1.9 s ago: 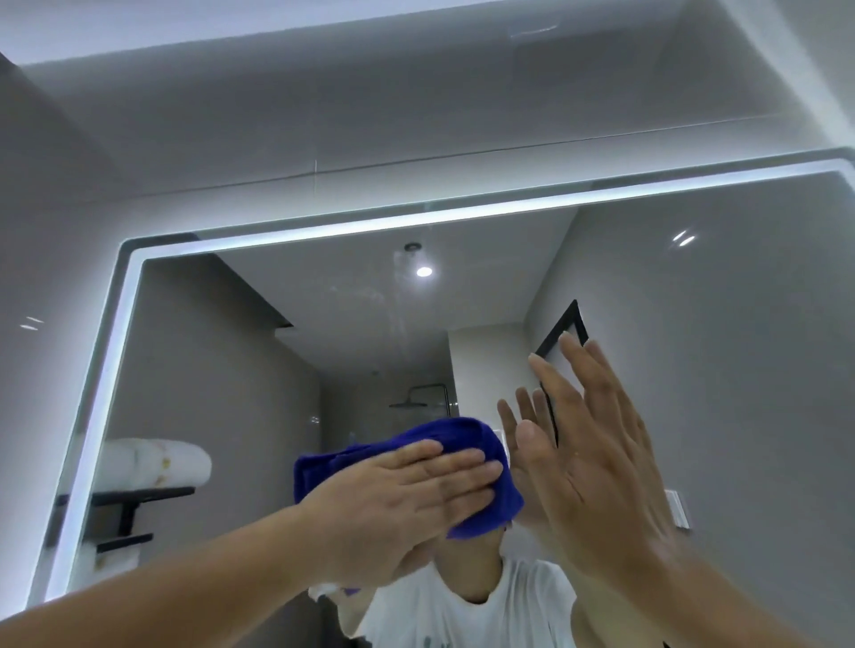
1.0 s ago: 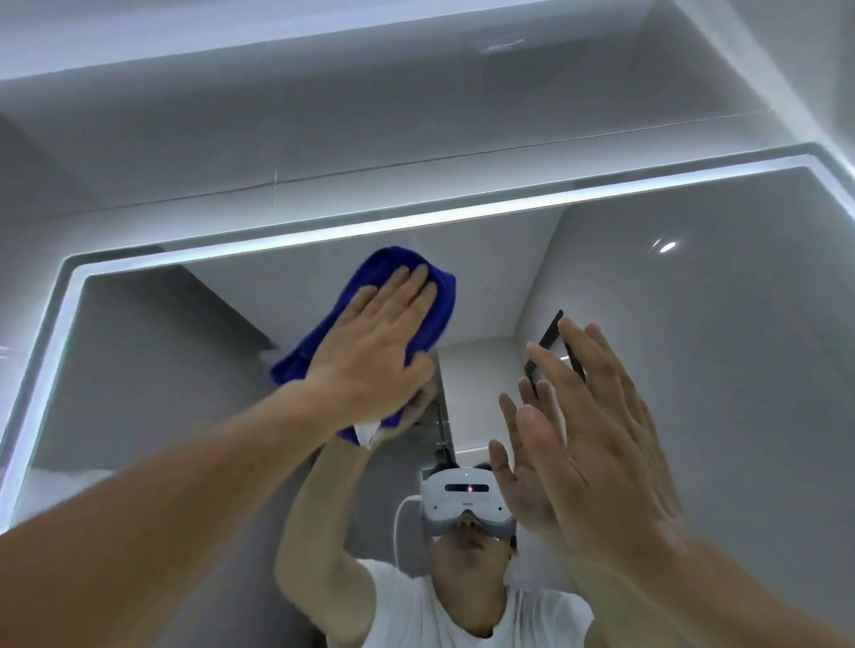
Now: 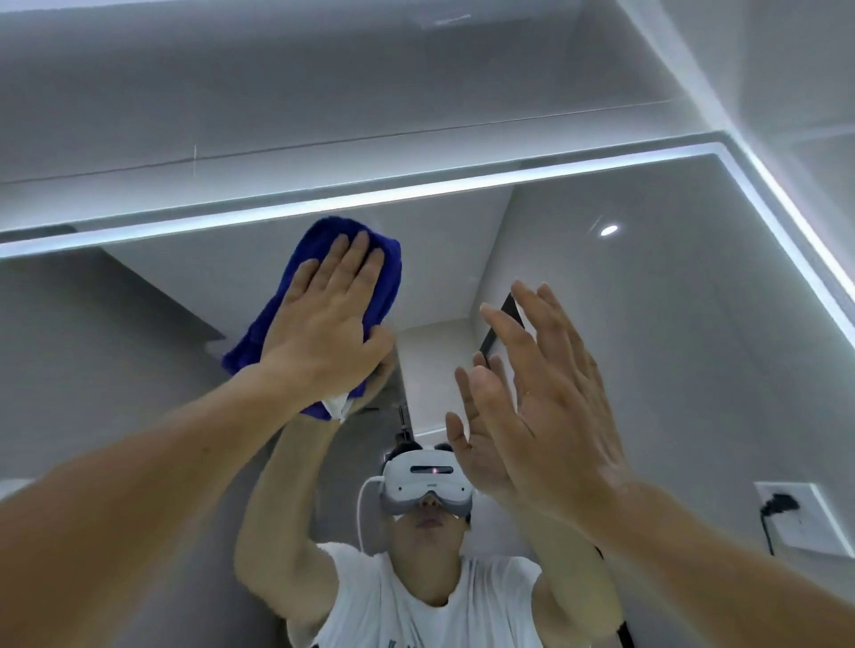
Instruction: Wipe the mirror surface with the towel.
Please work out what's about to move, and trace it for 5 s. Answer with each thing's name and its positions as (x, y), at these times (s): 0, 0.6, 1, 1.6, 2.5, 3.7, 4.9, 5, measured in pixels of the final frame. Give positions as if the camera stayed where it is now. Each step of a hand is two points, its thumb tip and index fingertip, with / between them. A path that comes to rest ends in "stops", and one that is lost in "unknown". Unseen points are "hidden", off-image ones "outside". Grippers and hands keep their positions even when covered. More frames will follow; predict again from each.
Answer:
blue towel: (325, 313) (267, 295) (249, 264) outside (139, 335) (31, 424) (23, 553) (97, 519)
left hand: (381, 320)/(374, 248) (312, 306)/(311, 222) (289, 262)/(267, 194) (27, 285)/outside (191, 328)/(179, 249) (101, 430)/(73, 344) (107, 536)/(66, 448) (175, 515)/(136, 427)
right hand: (481, 365)/(481, 303) (396, 362)/(406, 307) (304, 337)/(320, 277) (145, 376)/(171, 303) (306, 348)/(324, 277) (247, 392)/(275, 320) (291, 421)/(306, 344) (329, 416)/(341, 339)

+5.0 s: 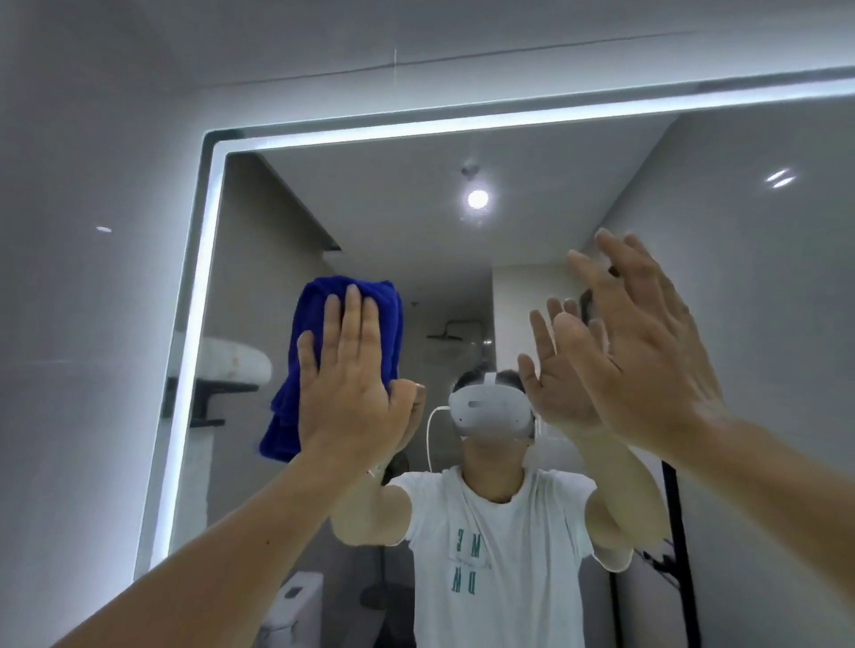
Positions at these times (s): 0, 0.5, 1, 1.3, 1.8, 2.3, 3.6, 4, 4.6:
blue towel: (339, 366) (580, 349) (558, 403) (386, 415) (182, 429) (220, 489) (530, 540) (320, 537) (128, 632)
left hand: (390, 376)/(364, 303) (653, 376)/(639, 297) (602, 446)/(611, 366) (427, 451)/(421, 374) (228, 430)/(191, 367) (271, 486)/(226, 424) (556, 606)/(580, 531) (349, 592)/(358, 520) (160, 627)/(116, 577)
right hand: (566, 314)/(570, 250) (802, 365)/(799, 299) (747, 380)/(750, 318) (524, 400)/(551, 336) (409, 419)/(439, 351) (503, 432)/(523, 374) unknown

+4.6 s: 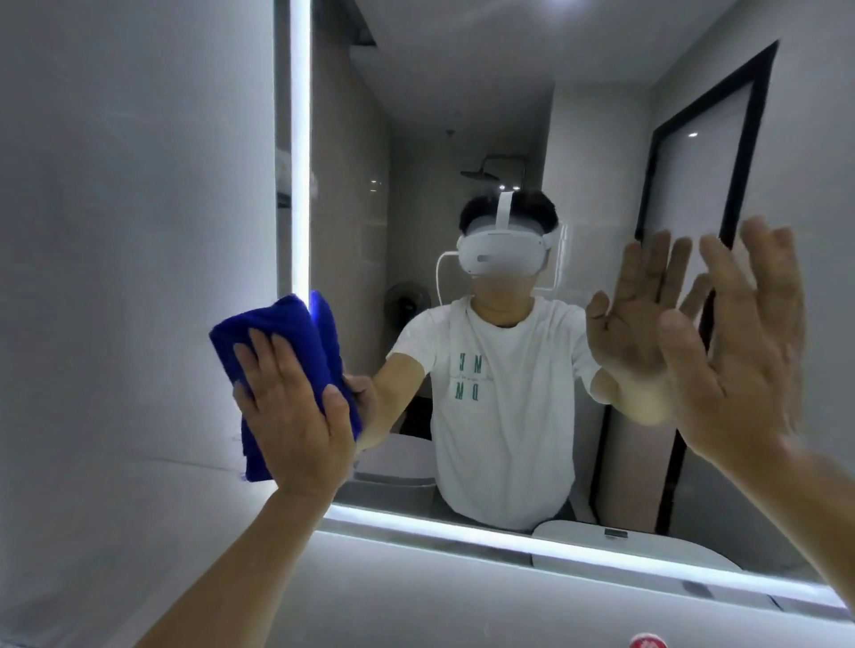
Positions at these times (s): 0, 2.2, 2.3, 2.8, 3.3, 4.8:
blue towel: (286, 381) (324, 429) (294, 436) (356, 486) (607, 517) outside
left hand: (310, 380)/(264, 336) (343, 467)/(357, 426) (322, 465)/(307, 415) (389, 494)/(341, 454) (645, 545)/(627, 490) outside
right hand: (680, 304)/(717, 234) (538, 348)/(570, 292) (504, 371)/(527, 312) (623, 461)/(639, 395) outside outside

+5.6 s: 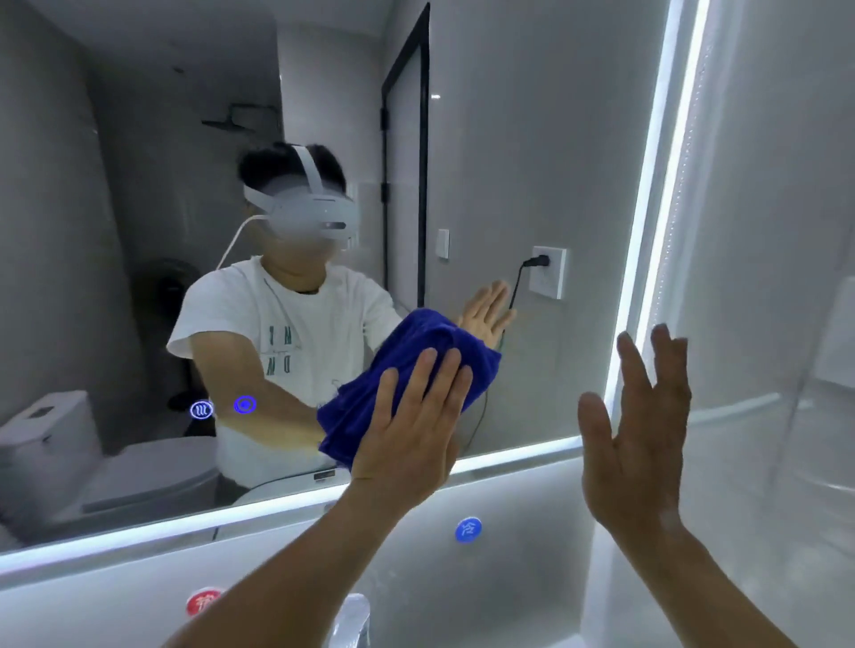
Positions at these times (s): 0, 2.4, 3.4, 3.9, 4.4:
blue towel: (410, 387) outside outside outside outside
left hand: (444, 417)/(457, 361) (527, 65)/outside outside outside unknown
right hand: (596, 389)/(627, 335) (651, 62)/(688, 27) outside (518, 41)/outside (464, 168)/(501, 136)

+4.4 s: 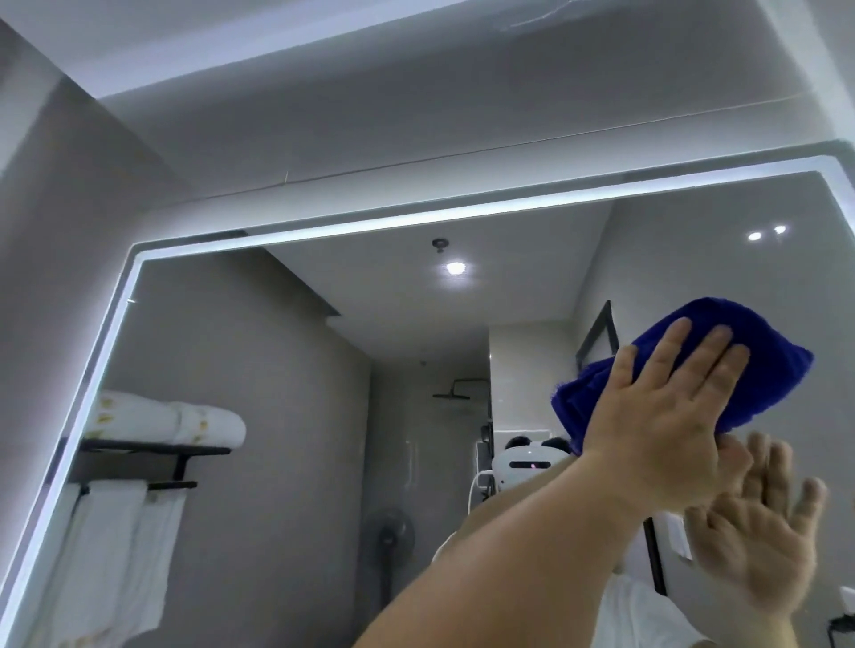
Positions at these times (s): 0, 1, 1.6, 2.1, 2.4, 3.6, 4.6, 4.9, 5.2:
blue towel: (376, 333) (143, 348) (102, 359) (278, 269) (400, 250) (838, 257) outside outside outside
right hand: (677, 491)/(717, 448) (250, 360)/(277, 296) (205, 350)/(220, 296) (438, 296)/(451, 241) (597, 278)/(621, 218) outside outside outside outside

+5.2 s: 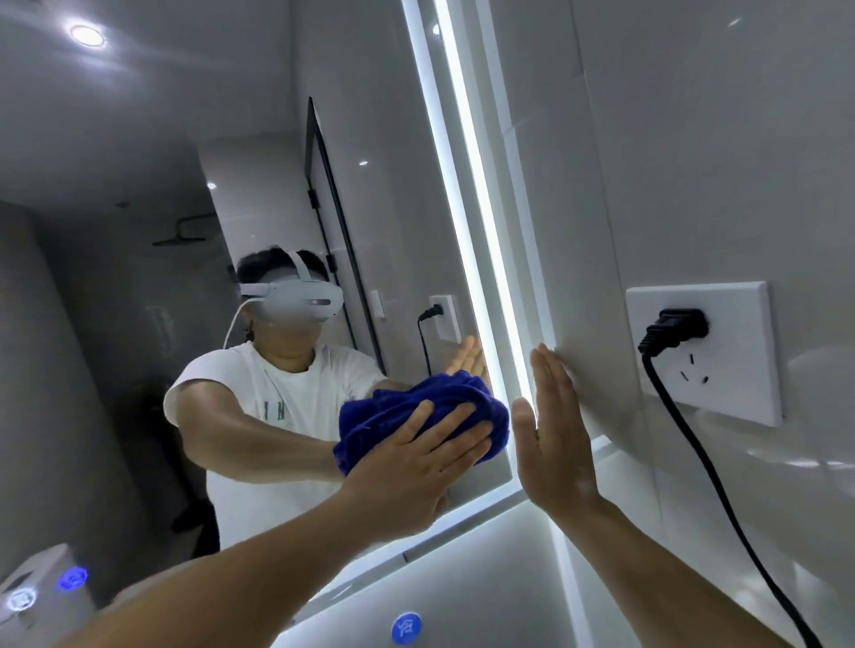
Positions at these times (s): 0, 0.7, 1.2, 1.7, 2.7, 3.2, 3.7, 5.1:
blue towel: (422, 425) (436, 514) (329, 557) (168, 634) outside outside outside outside
left hand: (443, 484)/(475, 433) (434, 562)/(480, 515) (340, 615)/(374, 555) outside/(213, 629) outside outside outside outside
right hand: (519, 392)/(528, 348) (530, 441)/(534, 390) (415, 462)/(425, 408) (258, 537)/(260, 471) (116, 562)/(139, 485) outside outside outside

